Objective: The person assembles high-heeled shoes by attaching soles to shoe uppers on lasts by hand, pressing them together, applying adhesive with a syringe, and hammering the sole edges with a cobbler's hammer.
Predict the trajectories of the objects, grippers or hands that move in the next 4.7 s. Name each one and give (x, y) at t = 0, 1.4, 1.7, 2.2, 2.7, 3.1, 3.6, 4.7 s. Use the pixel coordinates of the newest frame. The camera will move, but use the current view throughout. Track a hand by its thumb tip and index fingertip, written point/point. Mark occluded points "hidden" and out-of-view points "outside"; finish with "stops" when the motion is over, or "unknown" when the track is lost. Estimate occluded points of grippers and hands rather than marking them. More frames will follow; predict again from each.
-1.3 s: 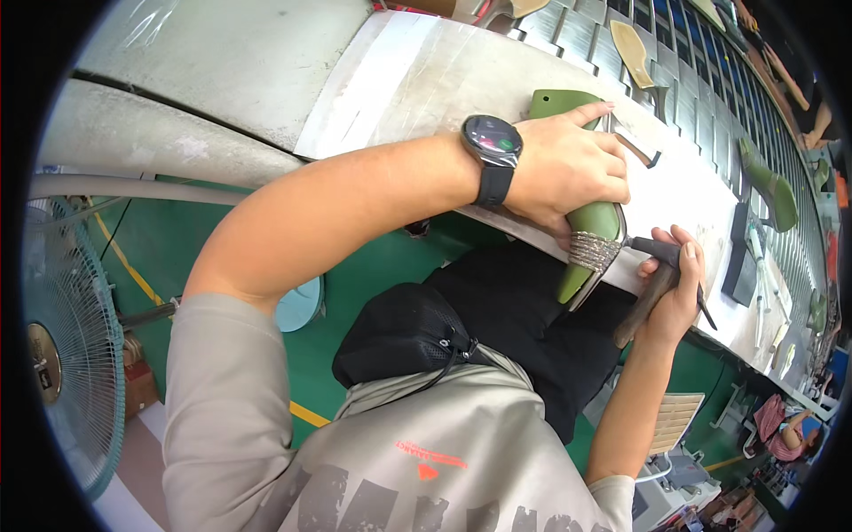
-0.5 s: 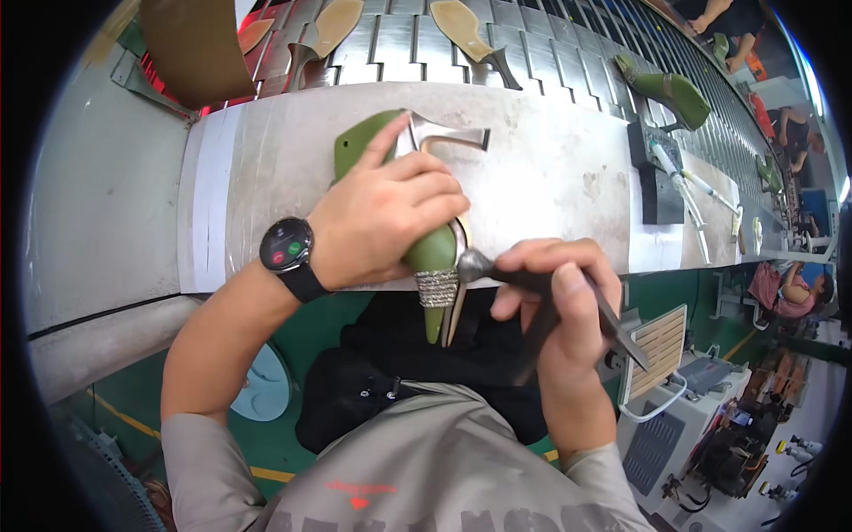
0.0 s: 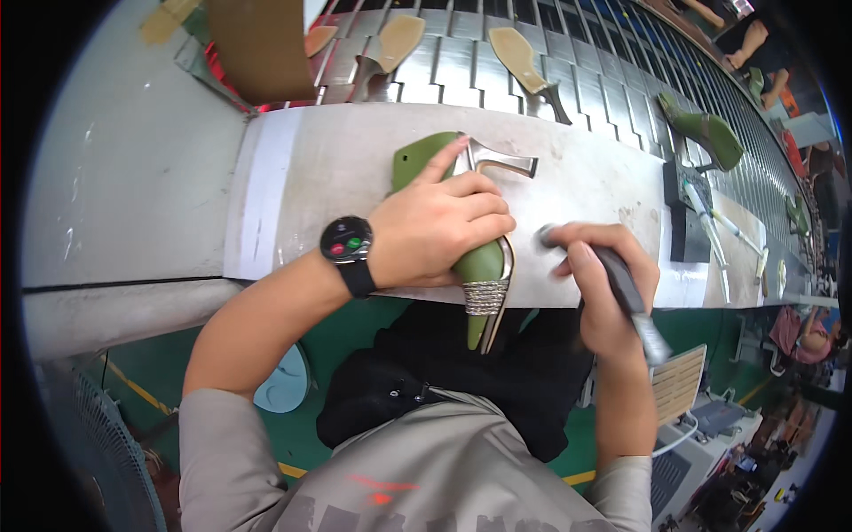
metallic high-heeled shoe on green last: (469, 229) (631, 88) stops
cobbler's hammer: (615, 282) (623, 204) stops
tan sole with metallic heel: (522, 64) (522, 64) (522, 64) (522, 64) (522, 64) (522, 64) (524, 57) (554, 97)
left hand: (465, 256)/(510, 223) (511, 247)/(514, 228) unknown
right hand: (574, 246)/(570, 226) (452, 236)/(443, 177) (401, 257)/(398, 217) (386, 235)/(404, 219) (385, 249)/(397, 215) (484, 130)/(485, 136) (576, 116)/(574, 113) (557, 115)/(566, 116)

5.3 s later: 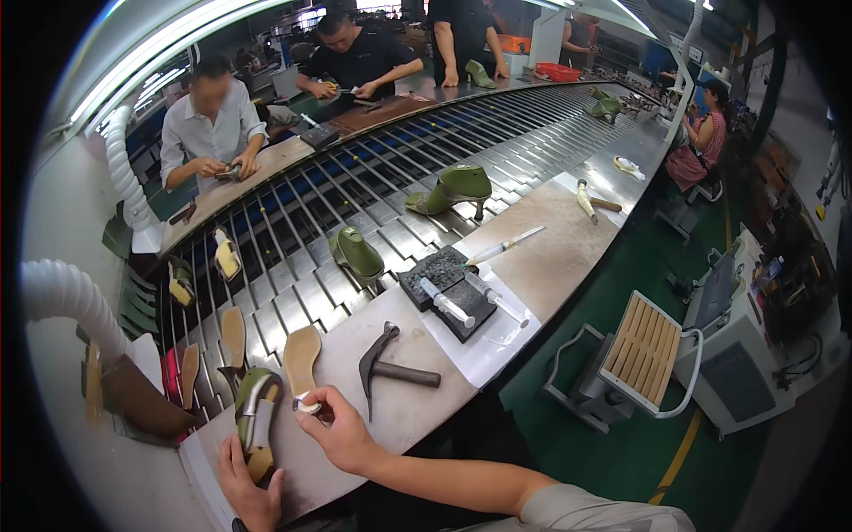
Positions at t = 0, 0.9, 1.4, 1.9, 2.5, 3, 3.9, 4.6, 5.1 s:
shoe upper on green last: (257, 419) (209, 448) (222, 456) (216, 475) (172, 514) (146, 518) (148, 514) (191, 502) (179, 497)
tan sole with metallic heel: (304, 370) (305, 380) (315, 385) (370, 459) (266, 529) outside outside (230, 493) (218, 486)
left hand: (271, 472)/(228, 434) (146, 407)/(171, 390) (162, 409)/(185, 386) (178, 442)/(178, 409) (239, 498)/(250, 455) outside/(253, 469) (207, 506)/(248, 486) (192, 426)/(225, 397) (212, 447)/(220, 396)
right hand: (297, 412)/(303, 401) (311, 383)/(323, 395) (338, 397)/(353, 404) (464, 471)/(450, 450) (313, 526)/(318, 531) (313, 528)/outside outside (283, 450)/(284, 462) (282, 446)/(286, 449)

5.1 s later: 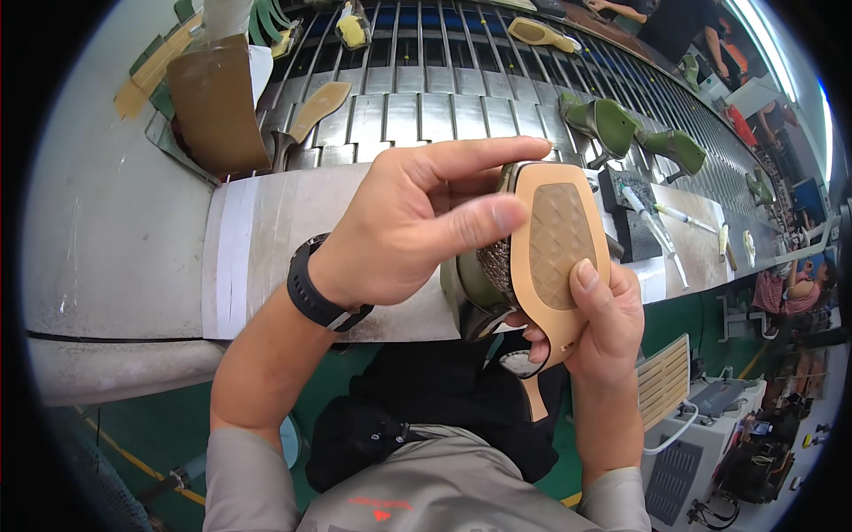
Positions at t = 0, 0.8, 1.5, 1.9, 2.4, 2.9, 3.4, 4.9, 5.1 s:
shoe upper on green last: (489, 259) (431, 328) (398, 284) (402, 267) (415, 259) (505, 279) (411, 279) (396, 269) (402, 277)
tan sole with metallic heel: (556, 266) (392, 376) (354, 321) (356, 296) (370, 290) (545, 296) (436, 300) (426, 277) (433, 283)
left hand: (521, 197)/(538, 143) (349, 290)/(394, 286) (302, 181)/(312, 186) (305, 161)/(318, 164) (321, 153)/(330, 160) (406, 142)/(467, 172) (377, 153)/(433, 197) (419, 162)/(434, 183) (423, 161)/(440, 180)
right hand: (585, 250)/(529, 252) (414, 403)/(430, 401) (401, 377)/(420, 377) (409, 335)/(430, 345) (425, 324)/(447, 333) (590, 244)/(569, 209) (486, 336)/(503, 291) (410, 219)/(418, 185) (429, 248)/(448, 251)

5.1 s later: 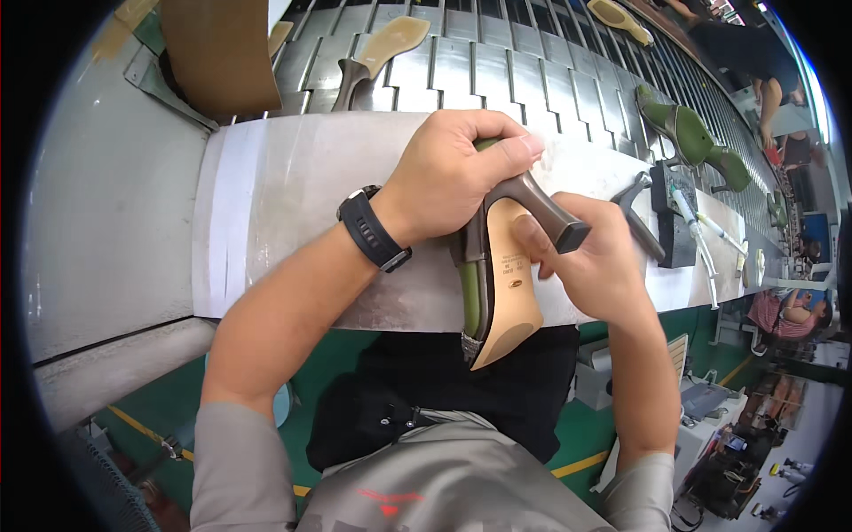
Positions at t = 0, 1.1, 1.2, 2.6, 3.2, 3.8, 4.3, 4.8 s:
shoe upper on green last: (477, 259) (478, 268) (476, 268) (480, 272) (492, 268) (483, 268) (496, 260) (485, 260)
tan sole with metallic heel: (511, 273) (511, 273) (511, 273) (510, 268) (490, 314) (479, 310) (490, 304) (486, 300)
left hand: (526, 135)/(534, 158) (511, 110)/(532, 162) (510, 112)/(531, 162) (520, 116)/(527, 151) (450, 329)/(462, 256) (461, 334)/(463, 267) (451, 321)/(486, 245) (453, 316)/(486, 250)
right hand: (513, 233)/(525, 235) (507, 253)/(535, 263) (507, 255)/(535, 265) (492, 266)/(502, 209) (490, 314)/(512, 237) (462, 316)/(498, 237) (488, 302)/(511, 222) (492, 305)/(506, 227)

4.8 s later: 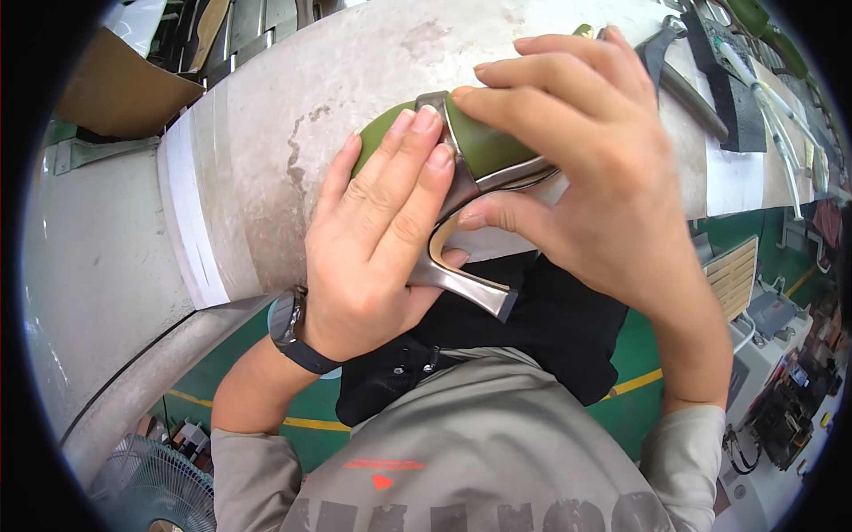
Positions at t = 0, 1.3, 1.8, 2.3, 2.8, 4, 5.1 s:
cobbler's hammer: (666, 69) (656, 78) (650, 91) (684, 216) (654, 189) (692, 49) (543, 306)
shoe upper on green last: (459, 149) (452, 147) (452, 147) (452, 147) (483, 130) (474, 137) (451, 149)
tan sole with metallic heel: (473, 206) (514, 193) (514, 193) (514, 193) (528, 150) (534, 153) (527, 166)
left hand: (451, 235)/(452, 135) outside outside outside/(667, 514) (521, 181)/(553, 10) (513, 197)/(527, 12) (501, 183)/(515, 6)
right hand: (490, 212)/(473, 95) (669, 93)/(660, 49) (667, 117)/(650, 62) (648, 183)/(655, 138) (625, 173)/(608, 133) (615, 50)/(600, 20) (501, 249)/(521, 196)

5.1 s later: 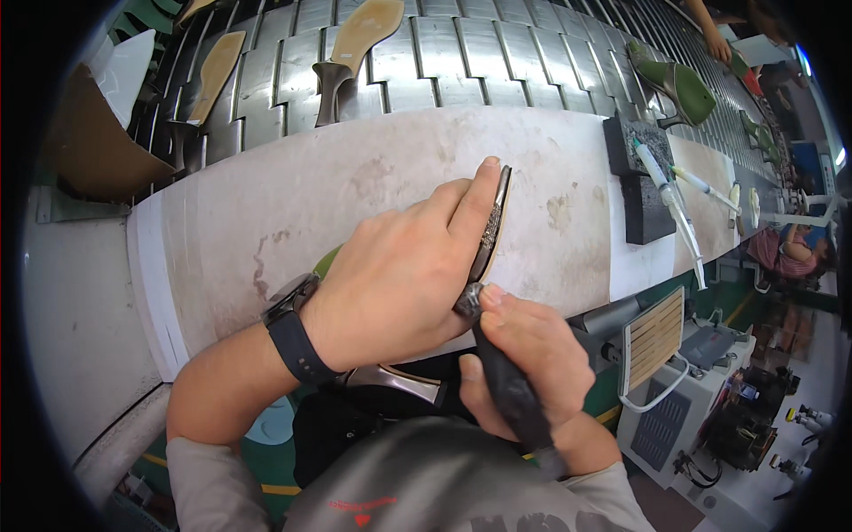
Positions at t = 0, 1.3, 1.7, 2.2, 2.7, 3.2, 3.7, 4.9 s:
cobbler's hammer: (506, 379) (456, 416) (567, 354) (572, 186) (670, 508) outside (480, 433) (465, 479)
shoe upper on green last: (433, 273) (411, 289) (417, 285) (424, 263) (410, 429) (366, 444) (315, 321) (312, 316)
tan sole with metallic heel: (482, 277) (441, 317) (464, 287) (461, 268) (494, 365) (457, 465) (379, 308) (385, 307)
left hand: (463, 292)/(488, 158) (419, 272)/(423, 228) (457, 298)/(441, 199) (457, 285)/(437, 177) (513, 412)/(592, 311) (472, 465)/(517, 462) (397, 381)/(351, 345) (371, 378)/(361, 365)
right hand: (471, 344)/(489, 313) (423, 383)/(430, 349) (516, 345)/(539, 287) (535, 153)/(526, 147) (620, 509)/(656, 464) outside (448, 430)/(447, 401) (419, 455)/(405, 441)

